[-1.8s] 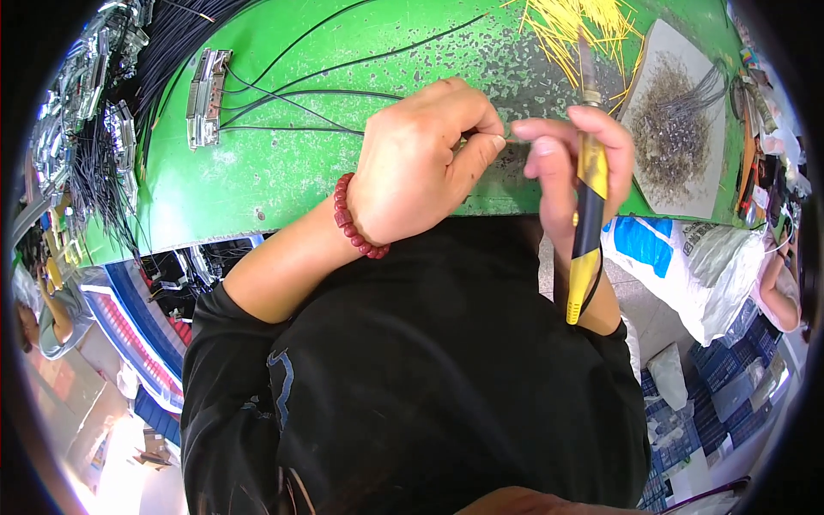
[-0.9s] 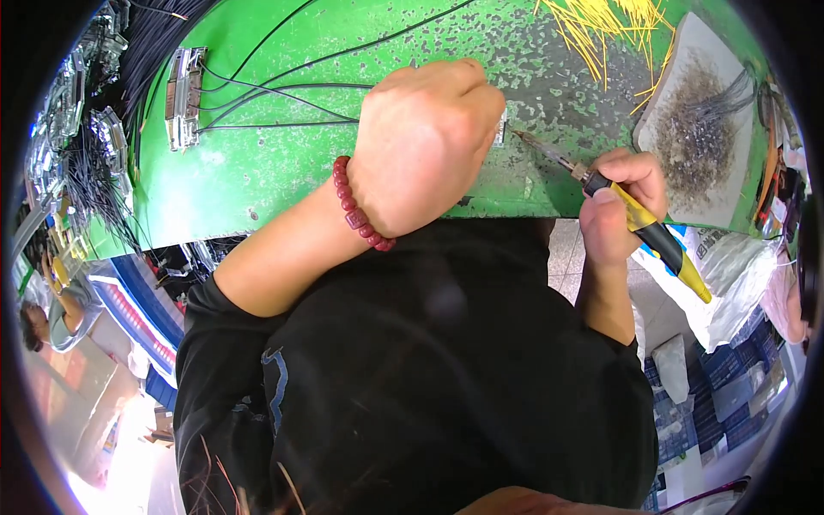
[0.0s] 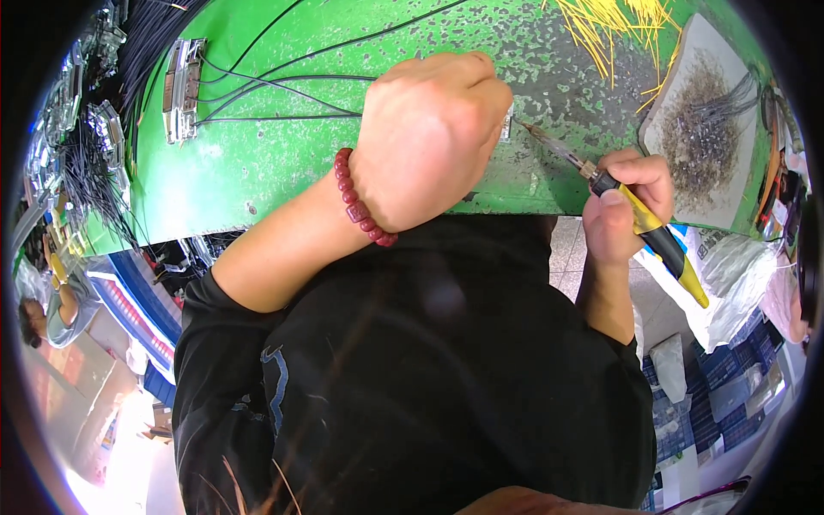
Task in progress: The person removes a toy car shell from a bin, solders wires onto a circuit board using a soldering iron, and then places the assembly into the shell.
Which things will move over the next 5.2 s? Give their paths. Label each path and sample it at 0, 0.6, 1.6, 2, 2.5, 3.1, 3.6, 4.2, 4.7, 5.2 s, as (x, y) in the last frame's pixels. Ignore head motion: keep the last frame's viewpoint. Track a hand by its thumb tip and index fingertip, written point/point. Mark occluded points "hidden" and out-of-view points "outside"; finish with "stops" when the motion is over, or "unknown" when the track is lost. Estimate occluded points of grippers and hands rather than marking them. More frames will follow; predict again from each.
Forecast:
yellow and black soldering iron: (631, 212) (628, 211) (635, 215) (633, 211) (631, 174) (637, 174) (614, 134) (625, 168) (627, 182) (580, 160)
long black wire: (330, 48) (330, 48) (330, 48) (330, 48) (330, 48) (268, 18) (281, 74) (288, 86) (282, 87) (277, 91)
right hand: (609, 196)/(620, 172) (600, 191)/(611, 169) (619, 196)/(625, 172) (616, 189)/(626, 172) (597, 145)/(619, 113) (613, 144)/(620, 111) (542, 84)/(576, 47) (543, 112)/(588, 73) (552, 125)/(601, 93) (542, 131)/(526, 103)

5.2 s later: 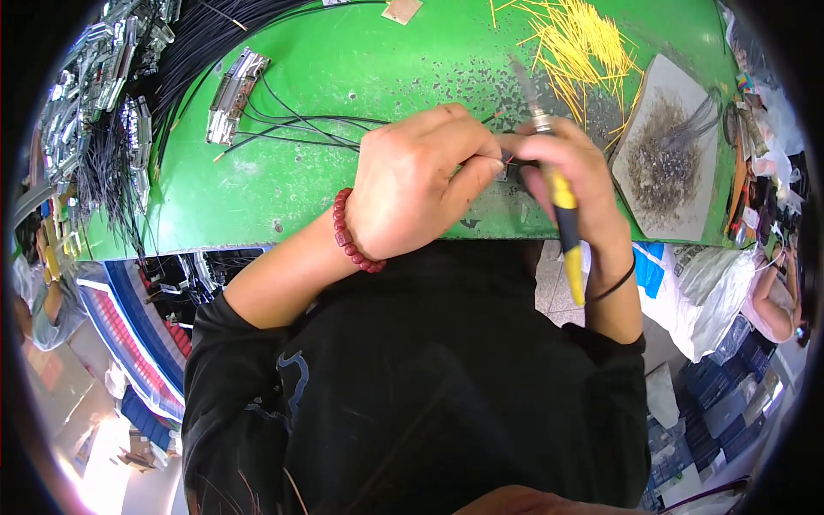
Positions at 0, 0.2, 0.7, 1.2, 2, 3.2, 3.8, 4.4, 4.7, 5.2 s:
yellow and black soldering iron: (560, 188) (531, 179) (543, 176) (600, 234) (596, 234) (585, 236) (585, 235) (593, 194) (559, 155) (570, 190)
small white circuit board with leads: (502, 171) (501, 165) (498, 152) stops
chrome light pieces with black wires: (236, 97) (236, 94) (236, 93) (238, 92) (239, 92) (240, 91) (242, 91) (243, 90) (239, 88) (242, 81)
long black wire: (342, 118) (343, 117) (363, 88) stops
left hand: (486, 160)/(483, 157) (483, 163)/(478, 158) (479, 157)/(481, 151) (479, 155)/(479, 151) (479, 156)/(481, 150) (481, 151)/(474, 148) (484, 151)/(476, 148) (484, 152)/(476, 149) (481, 150)/(474, 147) (488, 145)/(481, 137)
right hand: (531, 168)/(520, 145) (515, 173)/(492, 153) (508, 165)/(512, 126) (579, 216)/(580, 188) (571, 226)/(581, 204) (555, 221)/(571, 203) (552, 219)/(568, 203) (553, 152)/(567, 120) (521, 125)/(531, 89) (526, 150)/(546, 120)

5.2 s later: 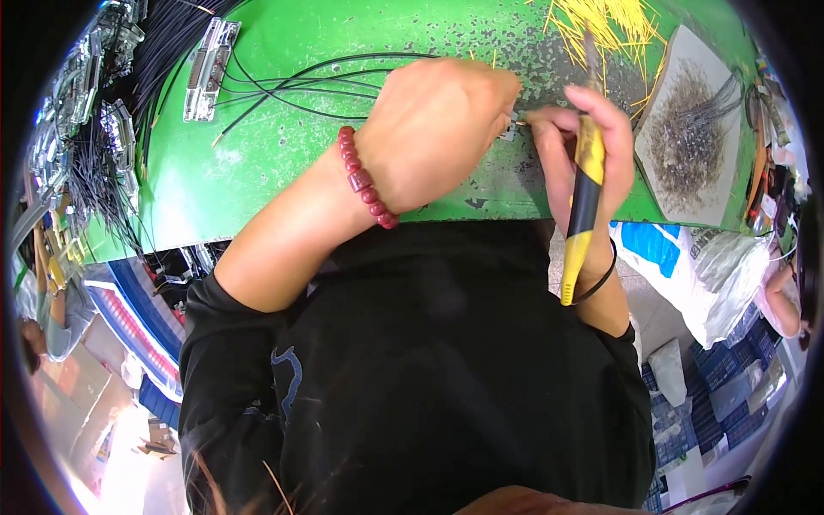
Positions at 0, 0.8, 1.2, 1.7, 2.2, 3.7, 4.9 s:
yellow and black soldering iron: (588, 167) (590, 176) (583, 162) (583, 164) (706, 219) (614, 213) (619, 207)
right hand: (538, 121)/(561, 87) (536, 131)/(564, 94) (526, 127)/(557, 85) (546, 132)/(564, 97) (701, 187)/(710, 184) (582, 193)/(596, 177) (591, 186)/(602, 172)

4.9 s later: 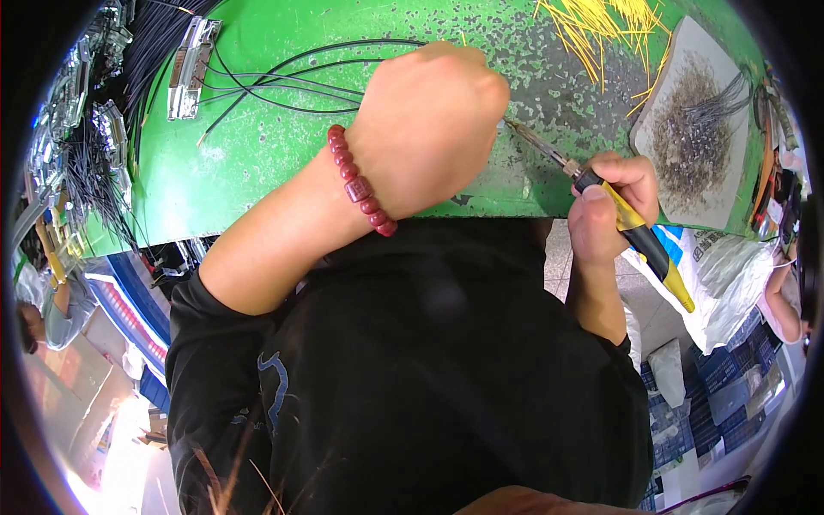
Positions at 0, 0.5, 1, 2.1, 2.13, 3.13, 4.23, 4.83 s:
yellow and black soldering iron: (615, 210) (609, 209) (622, 207) (791, 165) hidden hidden hidden hidden

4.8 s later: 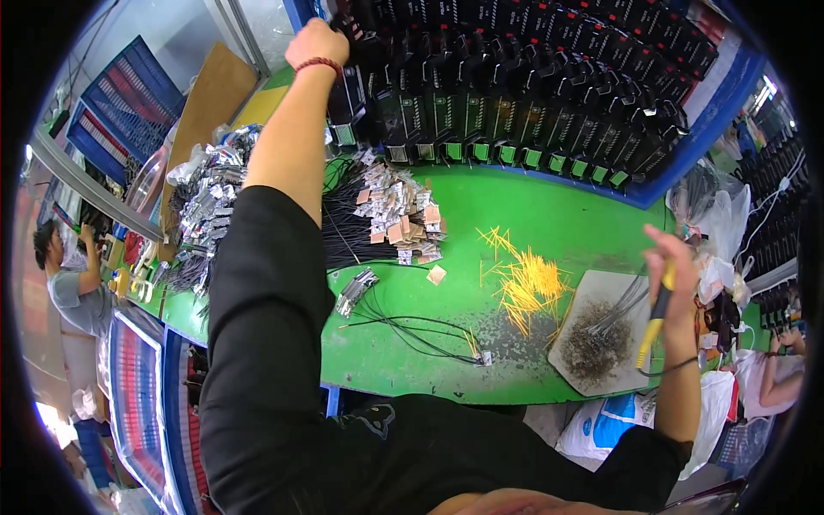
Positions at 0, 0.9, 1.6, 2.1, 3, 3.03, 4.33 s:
yellow and black soldering iron: (666, 290) (619, 297) (624, 329) (583, 277) (523, 369) (525, 371) (528, 377)
black toy car shell: (348, 90) (451, 313) (494, 289) (462, 286) (448, 316) stops
left hand: (338, 30)/(321, 32) (509, 274)/(482, 250) (447, 305)/(440, 259) (459, 343)/(464, 336) (480, 361)/(478, 359) stops
right hand: (657, 250)/(659, 237) (551, 261)/(570, 229) (602, 279)/(620, 278) (554, 242)/(566, 239) (496, 361)/(511, 346) (498, 361)/(514, 347) (504, 365)/(519, 351)

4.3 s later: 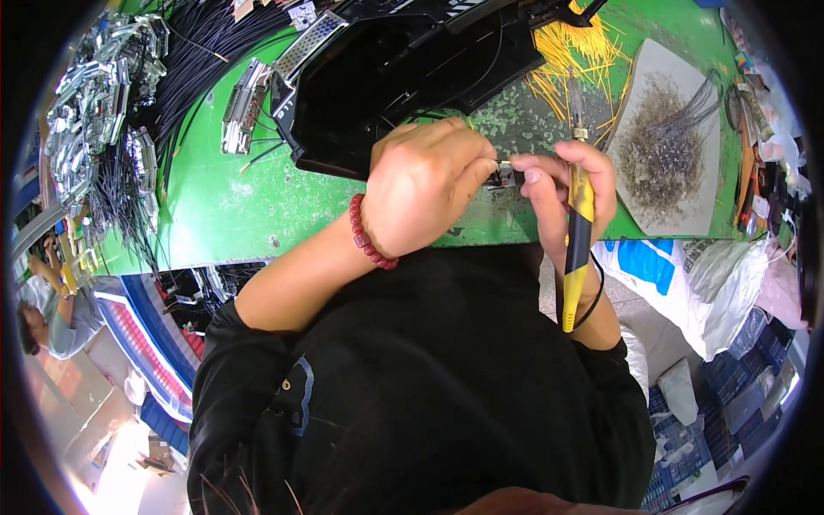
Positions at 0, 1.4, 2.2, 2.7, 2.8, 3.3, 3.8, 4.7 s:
yellow and black soldering iron: (579, 201) (588, 211) (568, 189) (586, 194) (559, 207) (538, 195) (660, 237) (682, 241)
right hand: (532, 171)/(561, 147) (541, 176)/(569, 151) (512, 162)/(540, 128) (530, 162)/(551, 133) (518, 185)/(527, 154) (502, 177)/(521, 146) (660, 233)/(656, 168) (665, 207)/(673, 201)

